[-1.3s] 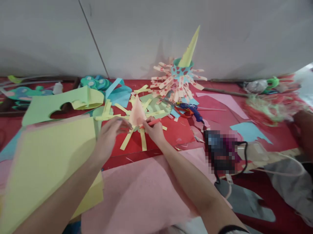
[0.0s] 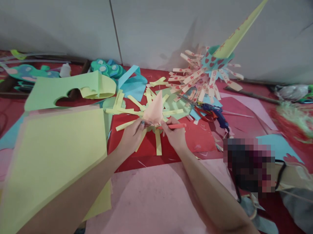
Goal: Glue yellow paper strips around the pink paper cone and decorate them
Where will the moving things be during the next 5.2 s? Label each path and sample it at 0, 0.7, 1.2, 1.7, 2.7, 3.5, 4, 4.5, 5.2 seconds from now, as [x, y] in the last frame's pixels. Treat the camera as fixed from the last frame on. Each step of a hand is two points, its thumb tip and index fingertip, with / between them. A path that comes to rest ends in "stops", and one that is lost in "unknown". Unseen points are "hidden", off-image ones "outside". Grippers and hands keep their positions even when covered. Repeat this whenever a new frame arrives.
red marker pen: [175, 127] [174, 128] [175, 127] [177, 127] [177, 126] [175, 135] stops
left hand: [145, 122]/[150, 126] [145, 123]/[151, 126] [145, 122]/[151, 126] [145, 123]/[151, 127] [145, 125]/[142, 119] [146, 129]/[145, 119] stops
right hand: [162, 122]/[168, 130] [160, 124]/[168, 132] [162, 123]/[167, 130] [163, 123]/[169, 131] [164, 122]/[172, 131] [162, 127]/[168, 137] stops

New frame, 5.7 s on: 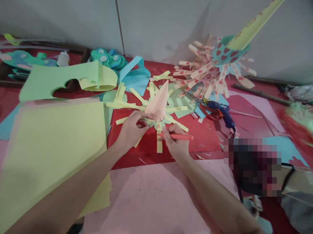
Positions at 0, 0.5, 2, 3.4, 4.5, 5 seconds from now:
red marker pen: [178, 136] [178, 134] [177, 136] [177, 134] [181, 134] [173, 131]
right hand: [163, 127]/[170, 137] [164, 125]/[169, 135] [164, 126]/[168, 136] [165, 127]/[169, 136] [170, 124]/[172, 133] [169, 124]/[167, 121]

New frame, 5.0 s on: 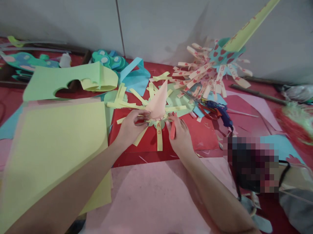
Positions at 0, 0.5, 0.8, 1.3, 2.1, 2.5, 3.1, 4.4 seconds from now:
red marker pen: [173, 129] [175, 126] [186, 130] [186, 125] [201, 120] [199, 119] [196, 122] [180, 129]
left hand: [150, 123]/[148, 114] [151, 123]/[151, 118] [144, 120]/[147, 119] [168, 160]/[168, 164] [170, 155]/[162, 152] [151, 130]/[152, 123] [154, 134]/[152, 119] [155, 141]/[157, 129]
right hand: [169, 123]/[167, 120] [170, 119]/[167, 116] [178, 119]/[170, 118] [176, 115]/[169, 127] [192, 110]/[186, 114] [191, 112]/[190, 110] [189, 112]/[184, 108] [167, 121]/[174, 132]

